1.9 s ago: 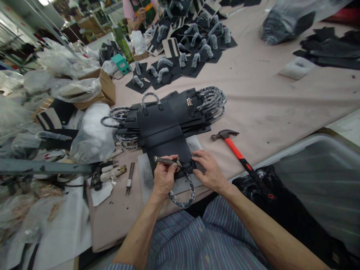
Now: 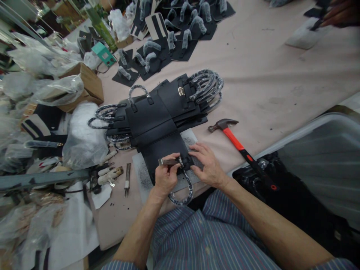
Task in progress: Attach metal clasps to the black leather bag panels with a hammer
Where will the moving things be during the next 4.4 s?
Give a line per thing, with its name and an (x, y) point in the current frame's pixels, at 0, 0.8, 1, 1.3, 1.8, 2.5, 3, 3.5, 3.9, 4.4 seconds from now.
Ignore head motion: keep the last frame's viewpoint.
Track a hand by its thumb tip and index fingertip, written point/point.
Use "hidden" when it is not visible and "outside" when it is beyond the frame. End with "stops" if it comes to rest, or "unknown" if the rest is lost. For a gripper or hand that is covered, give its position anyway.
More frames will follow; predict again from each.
claw hammer with red and black handle: (241, 149) (241, 149) (241, 149) (241, 149) (241, 149) (240, 155) (247, 169) (239, 174) (242, 152) (240, 143)
wide metal slot punch: (169, 162) (170, 162) (169, 160) (170, 160) (177, 160) stops
left hand: (177, 163)/(177, 160) (177, 163)/(178, 159) (178, 162)/(177, 159) (180, 163)/(178, 158) (182, 164)/(182, 156) (182, 166)/(183, 160) (183, 166)/(184, 161) stops
right hand: (193, 166)/(188, 155) (195, 166)/(189, 155) (194, 166)/(189, 155) (194, 166)/(189, 155) (194, 167)/(189, 156) (236, 166)/(239, 166) (245, 192)/(259, 192) (246, 189)/(262, 194) (245, 159)/(249, 167) (187, 168)/(181, 155)

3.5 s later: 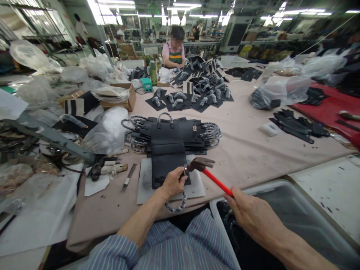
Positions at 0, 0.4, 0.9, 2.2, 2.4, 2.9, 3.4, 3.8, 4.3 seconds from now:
claw hammer with red and black handle: (226, 191) (228, 185) (227, 179) stops
wide metal slot punch: (185, 173) (185, 172) (185, 172) (144, 178) (146, 179) (144, 182) (145, 181) (148, 179) (150, 176)
left hand: (184, 178)/(187, 175) (184, 178)/(186, 175) (186, 177)/(189, 175) (153, 180)/(153, 177) (154, 180)/(153, 177) (154, 181)/(154, 179) (154, 181)/(155, 178) (155, 179)/(156, 177) (156, 178)/(157, 177)
right hand: (230, 195)/(239, 202) (230, 188)/(231, 197) (186, 182)/(184, 170) stops

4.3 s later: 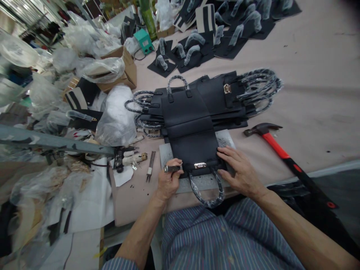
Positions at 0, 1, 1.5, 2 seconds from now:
claw hammer with red and black handle: (284, 156) (282, 164) (268, 180) hidden
wide metal slot punch: (172, 169) (177, 163) (179, 164) (180, 164)
right hand: (221, 169)/(217, 154) (272, 166)/(276, 168) (265, 208)/(270, 202) unknown

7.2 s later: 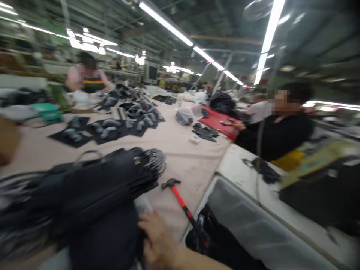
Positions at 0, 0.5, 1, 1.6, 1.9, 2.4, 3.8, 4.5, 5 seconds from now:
claw hammer with red and black handle: (183, 205) (183, 205) (183, 205) (183, 205) (183, 205) (183, 205) (183, 205) (188, 208) (162, 261)
slim two-pronged metal punch: hidden hidden outside outside outside (81, 260) (106, 267) (112, 259) (114, 261)
left hand: (112, 265)/(122, 246) outside outside outside outside (98, 258)/(88, 251) (115, 268)/(118, 260) outside/(119, 263) outside/(118, 266)
right hand: (148, 239)/(140, 226) (150, 240)/(143, 229) (150, 239)/(143, 229) (151, 237)/(143, 228) (151, 237)/(143, 228) (151, 237)/(144, 228) (152, 237)/(144, 228) (188, 217)/(190, 215) outside

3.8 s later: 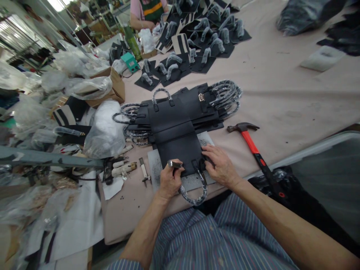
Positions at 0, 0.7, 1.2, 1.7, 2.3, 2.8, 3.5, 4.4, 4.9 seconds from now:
claw hammer with red and black handle: (256, 154) (256, 155) (220, 178) (233, 176) (244, 149) (256, 156) stops
right hand: (208, 162)/(201, 155) (252, 161)/(257, 161) (221, 181)/(236, 186) (223, 185)/(240, 190) (246, 151)/(246, 158) (205, 173)/(196, 158) (206, 168)/(199, 159) stops

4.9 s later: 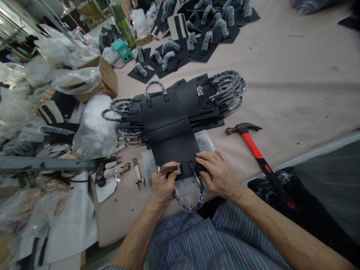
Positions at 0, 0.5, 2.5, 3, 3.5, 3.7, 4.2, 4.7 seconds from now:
slim two-pronged metal punch: (167, 169) (176, 167) hidden hidden (165, 164) (186, 183) (117, 183) (116, 189)

